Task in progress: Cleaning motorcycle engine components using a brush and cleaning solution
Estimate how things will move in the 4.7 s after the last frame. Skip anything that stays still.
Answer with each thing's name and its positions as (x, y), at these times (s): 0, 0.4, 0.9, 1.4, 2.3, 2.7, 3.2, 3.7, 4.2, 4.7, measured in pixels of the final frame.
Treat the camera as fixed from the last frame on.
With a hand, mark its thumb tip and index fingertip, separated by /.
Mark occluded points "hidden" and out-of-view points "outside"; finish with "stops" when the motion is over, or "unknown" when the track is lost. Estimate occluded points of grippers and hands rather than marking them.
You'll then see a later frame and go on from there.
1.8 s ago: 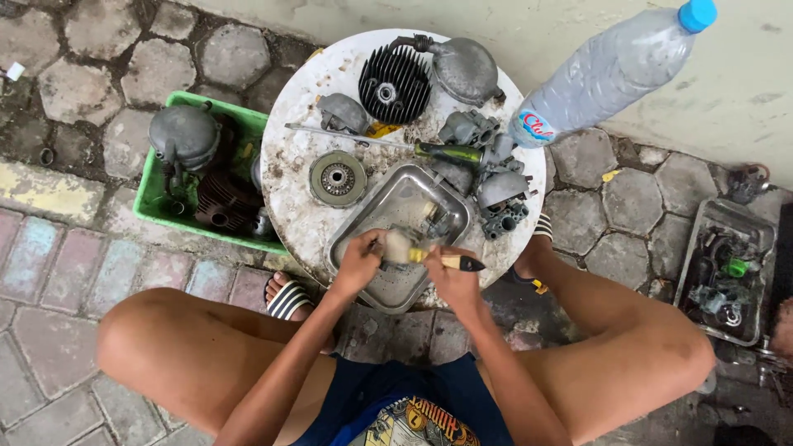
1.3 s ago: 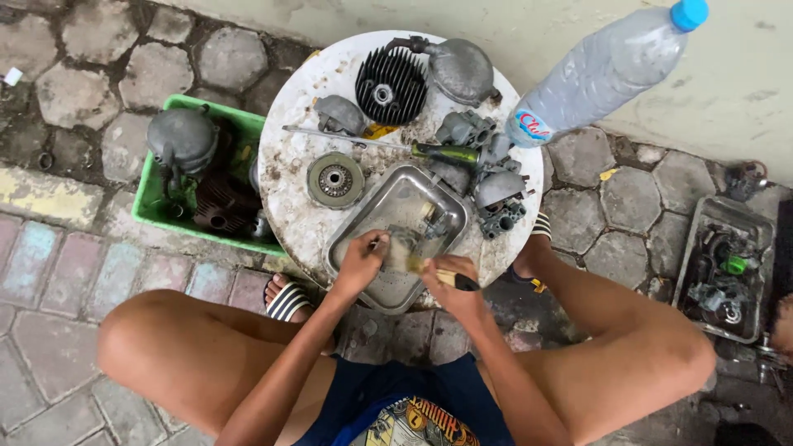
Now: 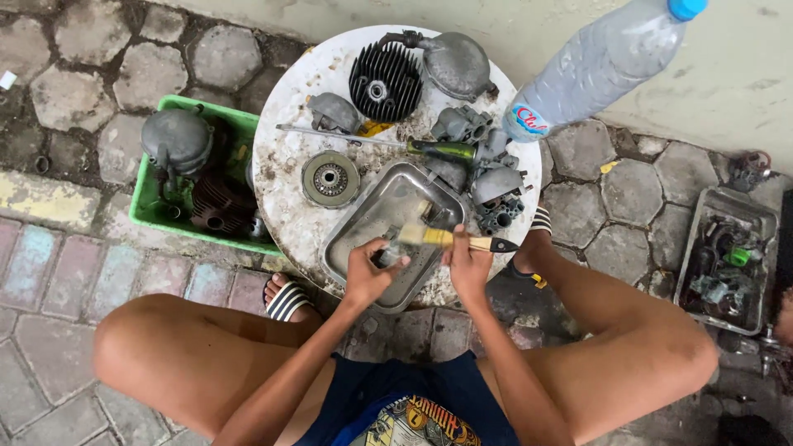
wooden-handled paintbrush with yellow band: (456, 239) (452, 234) (443, 240) (445, 242) (435, 242) (450, 237) (454, 236) (449, 240) (435, 252) (440, 249)
small grey metal carburetor body: (390, 253) (392, 252) (392, 258) (389, 254) (377, 233) (377, 227) stops
left hand: (408, 257)/(399, 251) (406, 263)/(393, 254) (406, 271)/(393, 260) (404, 268)/(391, 258) (389, 249)/(380, 242) (382, 241)/(376, 237) (382, 242)/(375, 237) stops
right hand: (461, 226)/(446, 253) (460, 221)/(442, 248) (446, 233)/(435, 263) (444, 230)/(437, 261) (436, 235)/(431, 259) (454, 226)/(439, 254) (458, 223)/(439, 254) (452, 229)/(435, 256) (438, 241)/(423, 265) (442, 241)/(426, 253)

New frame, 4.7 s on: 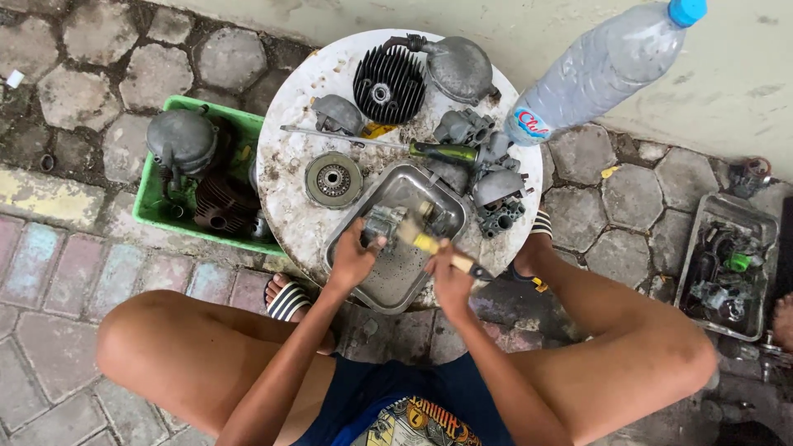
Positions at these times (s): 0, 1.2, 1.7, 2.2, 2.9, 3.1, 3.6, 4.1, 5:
wooden-handled paintbrush with yellow band: (441, 250) (446, 252) (454, 247) (458, 241) (408, 260) (390, 271) (387, 265) (396, 266) (404, 261)
small grey metal carburetor body: (383, 225) (384, 225) (385, 226) (389, 236) (379, 251) (373, 255) (376, 252) (377, 254) (383, 250)
left hand: (389, 242)/(377, 232) (389, 243)/(372, 228) (391, 248)/(382, 239) (368, 274)/(387, 258) (378, 265)/(367, 258) (371, 285)/(359, 241) (371, 279)/(365, 245) (372, 275)/(365, 238) (383, 280)/(371, 233)
right hand: (443, 242)/(428, 255) (449, 238)/(431, 269) (455, 236)/(441, 261) (461, 239)/(447, 238) (407, 254)/(407, 275) (385, 263)/(386, 283) (377, 255)/(375, 271) (391, 255)/(402, 284) (395, 252)/(396, 238)

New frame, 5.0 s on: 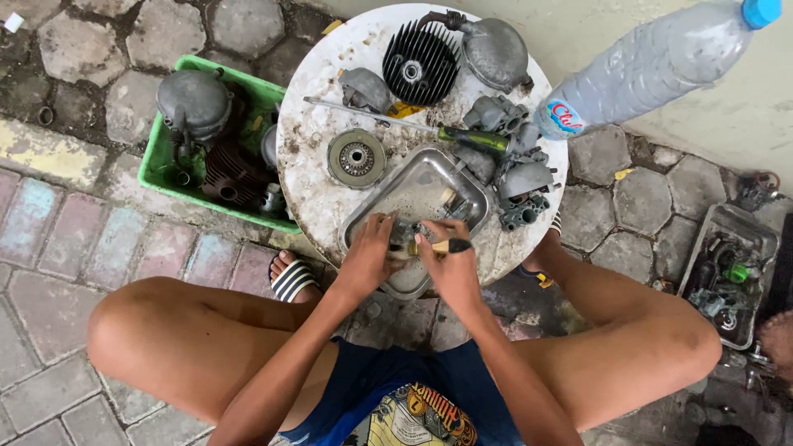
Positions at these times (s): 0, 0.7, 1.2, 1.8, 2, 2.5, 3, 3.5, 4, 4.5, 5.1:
wooden-handled paintbrush with yellow band: (429, 248) (420, 263) (426, 269) (420, 264) (421, 261) (425, 256) (436, 250) (447, 239) (457, 232) (463, 228) (465, 227)
left hand: (402, 266)/(394, 217) (400, 277)/(404, 210) (401, 261)/(401, 212) (401, 266)/(406, 212) (407, 270)/(403, 217) (409, 268)/(405, 213) (412, 265)/(405, 210) (416, 265)/(402, 208) (416, 263)/(401, 209) stops
right hand: (421, 238)/(422, 224) (419, 267)/(399, 251) (431, 276)/(406, 260) (421, 270)/(398, 252) (424, 271)/(399, 251) (430, 262)/(408, 248) (428, 250)/(417, 243) (431, 241)/(430, 236) (434, 231)/(434, 226) (445, 227)/(444, 220) (451, 227)/(449, 215)

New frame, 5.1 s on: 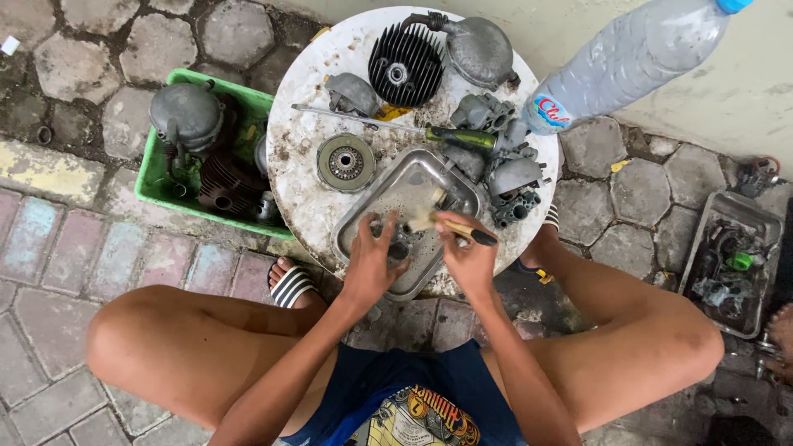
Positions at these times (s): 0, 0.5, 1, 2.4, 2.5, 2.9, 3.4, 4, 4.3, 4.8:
wooden-handled paintbrush with yellow band: (454, 225) (464, 221) (464, 232) (448, 250) (436, 253) (466, 221) (469, 224) (480, 229) (466, 235) (469, 233)
small grey metal carburetor body: (399, 240) (399, 235) (403, 234) (411, 211) (411, 208) (409, 204) (405, 210) (400, 222) (403, 222) (396, 217)
left hand: (408, 258)/(394, 210) (412, 257)/(404, 234) (414, 252)/(403, 239) (418, 218)/(409, 212) (420, 216)/(410, 202) (410, 215)/(413, 182) (394, 232)/(401, 204) (402, 211)/(386, 213) (397, 211)/(383, 206) (385, 221)/(375, 204)
right hand: (439, 226)/(437, 215) (448, 219)/(447, 212) (450, 230)/(448, 221) (433, 247)/(434, 239) (424, 250)/(423, 243) (459, 216)/(455, 212) (462, 220)/(454, 216) (469, 221)/(464, 220) (453, 233)/(448, 232) (453, 228)/(450, 215)

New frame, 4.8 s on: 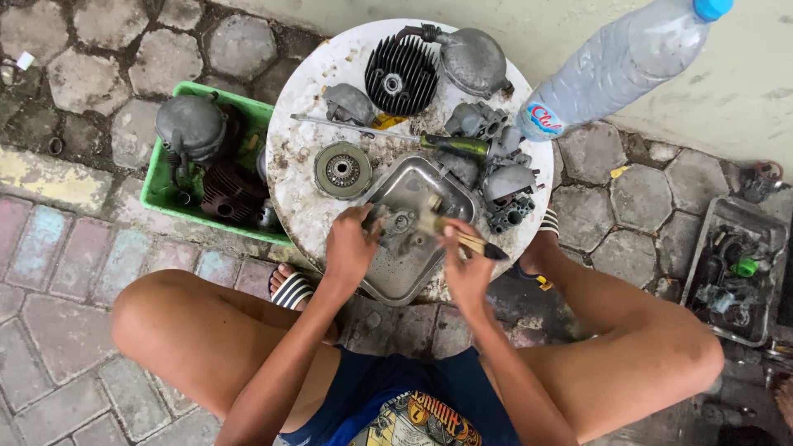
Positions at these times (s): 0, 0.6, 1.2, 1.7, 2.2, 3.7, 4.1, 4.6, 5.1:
wooden-handled paintbrush with yellow band: (461, 237) (430, 231) (406, 252) (406, 277) (436, 259) (438, 241) (450, 239) (443, 237) (431, 249)
left hand: (379, 226)/(370, 209) (375, 231)/(368, 214) (376, 233)/(368, 218) (361, 232)/(360, 215) (359, 229)/(356, 216) (361, 228)/(355, 217) (359, 227)/(352, 216) (358, 232)/(355, 219) (360, 236)/(354, 225)
right hand: (445, 232)/(442, 220) (415, 234)/(412, 225) (397, 257)/(390, 246) (394, 263)/(388, 248) (420, 254)/(423, 241) (428, 235)/(426, 230) (434, 232)/(430, 228) (439, 233)/(432, 228) (408, 246)/(404, 239)

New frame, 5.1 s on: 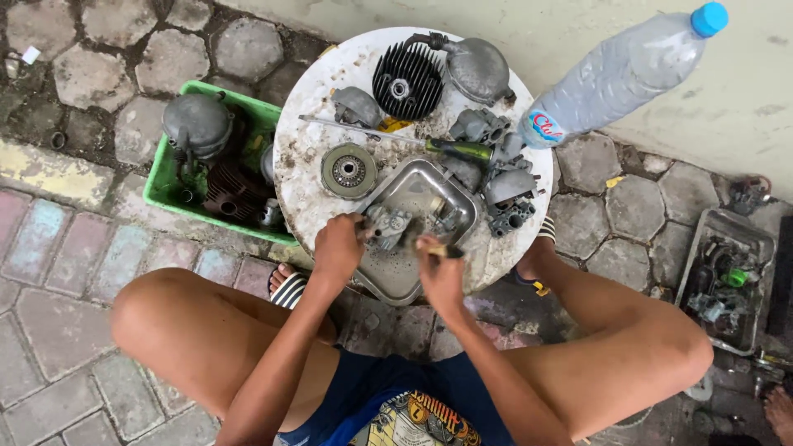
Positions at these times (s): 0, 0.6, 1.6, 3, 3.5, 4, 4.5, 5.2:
wooden-handled paintbrush with yellow band: (435, 249) (378, 286) (423, 266) (397, 189) (412, 176) (424, 184) (451, 250) (451, 224)
left hand: (364, 236)/(358, 225) (355, 235)/(359, 227) (387, 255)/(360, 215) (392, 239)/(353, 211) (395, 244)/(358, 215) (394, 242)/(362, 213) (401, 250)/(370, 205) (386, 259)/(398, 208)
right hand: (412, 245)/(409, 238) (372, 282)/(360, 262) (416, 267)/(412, 251) (387, 194)/(388, 204) (403, 177)/(403, 185) (414, 183)/(412, 187) (438, 239)/(432, 234) (442, 222)/(438, 223)

